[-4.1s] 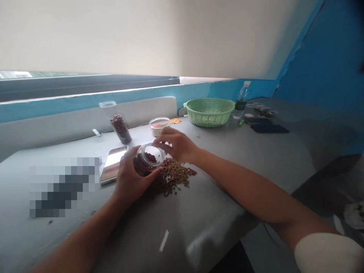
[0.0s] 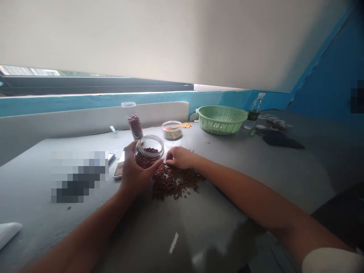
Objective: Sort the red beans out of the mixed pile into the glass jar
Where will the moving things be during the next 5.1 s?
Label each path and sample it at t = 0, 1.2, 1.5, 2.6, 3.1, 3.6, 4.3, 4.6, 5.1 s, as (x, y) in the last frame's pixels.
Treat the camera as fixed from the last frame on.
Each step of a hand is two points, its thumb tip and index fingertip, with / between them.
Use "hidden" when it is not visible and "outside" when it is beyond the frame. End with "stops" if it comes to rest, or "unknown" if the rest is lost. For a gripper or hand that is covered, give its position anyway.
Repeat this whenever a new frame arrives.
glass jar of red beans: (148, 152) (154, 155) (155, 156) (156, 157) stops
left hand: (162, 161)/(141, 141) (166, 164)/(147, 143) (166, 164)/(148, 143) (167, 165)/(148, 144) stops
right hand: (167, 163)/(167, 164) (180, 152)/(178, 154) (179, 153)/(179, 153) (179, 155)/(179, 155) (178, 155)/(179, 154) (178, 156)/(179, 155) (179, 153)/(178, 152) (178, 156)/(178, 156) (167, 150)/(163, 148)

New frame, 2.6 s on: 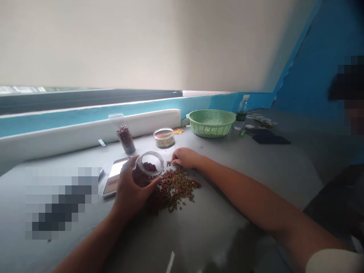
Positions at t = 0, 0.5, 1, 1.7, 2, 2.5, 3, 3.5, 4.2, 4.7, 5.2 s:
right hand: (172, 164)/(173, 163) (172, 163)/(172, 162) (172, 164)/(173, 163) (173, 161)/(171, 160) (172, 164)/(171, 164) (157, 161)/(153, 159) (178, 159)/(179, 159) (174, 163)/(175, 163) stops

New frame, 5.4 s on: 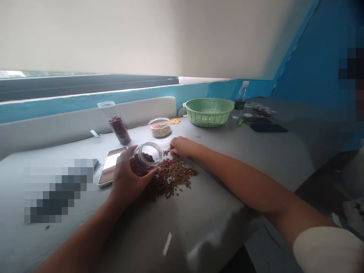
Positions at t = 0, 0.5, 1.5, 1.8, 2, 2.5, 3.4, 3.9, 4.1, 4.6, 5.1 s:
right hand: (171, 153)/(171, 153) (170, 146)/(170, 148) (155, 149)/(154, 155) (155, 154)/(156, 160) (155, 155)/(150, 161) (185, 143)/(184, 143) (175, 145)/(176, 145) (173, 146)/(176, 148) (174, 146)/(176, 147) (172, 145)/(175, 147) (167, 153)/(165, 153)

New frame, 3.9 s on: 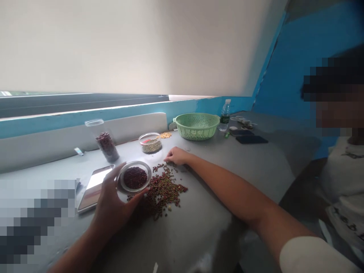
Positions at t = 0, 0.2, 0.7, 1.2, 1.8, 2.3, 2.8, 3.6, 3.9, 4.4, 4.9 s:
glass jar of red beans: (133, 180) (134, 179) (133, 178) (132, 178) (131, 178) (131, 179) (132, 179) (131, 178) (132, 176) (126, 175) (127, 175)
left hand: (146, 187)/(123, 163) (146, 187)/(122, 163) (146, 187)/(122, 162) (144, 186)/(121, 162) (143, 185)/(121, 163) (143, 186)/(121, 163) (144, 186)/(121, 163) (144, 187)/(119, 163) (143, 185)/(120, 162) (142, 180)/(115, 161) (142, 182)/(115, 162)
right hand: (164, 161)/(167, 163) (165, 161)/(167, 162) (163, 160)/(166, 162) (158, 169)/(156, 170) (156, 167)/(155, 167) (157, 168)/(155, 169) (157, 170)/(156, 170) (156, 170)/(156, 170) (141, 155)/(142, 155) (156, 165)/(156, 165) (153, 165)/(154, 166)

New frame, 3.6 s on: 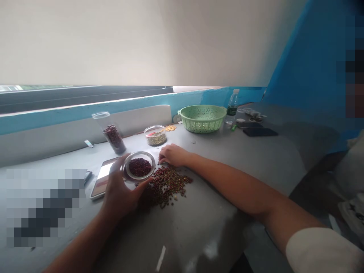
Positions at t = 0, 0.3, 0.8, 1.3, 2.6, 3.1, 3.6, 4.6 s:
right hand: (161, 162)/(161, 162) (146, 146)/(147, 146) (161, 157)/(161, 157) (158, 157)/(159, 157) (157, 160)/(159, 160) (161, 163)/(162, 163) (145, 150)/(147, 151) (166, 159)/(166, 159)

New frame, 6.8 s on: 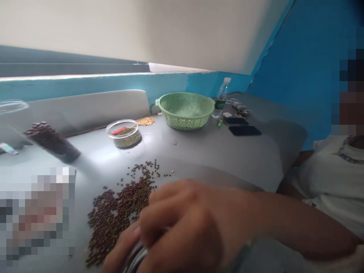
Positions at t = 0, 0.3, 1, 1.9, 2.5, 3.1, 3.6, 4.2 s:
glass jar of red beans: hidden (166, 264) (178, 262) (175, 263) (181, 270) (186, 272) (187, 269) (182, 270)
right hand: (136, 177)/(141, 167) (148, 154)/(149, 154) (144, 171)/(143, 169) (148, 160)/(147, 161) (146, 163)/(148, 163) (145, 145)/(141, 146) (145, 139)/(145, 138) (139, 165)/(138, 165)

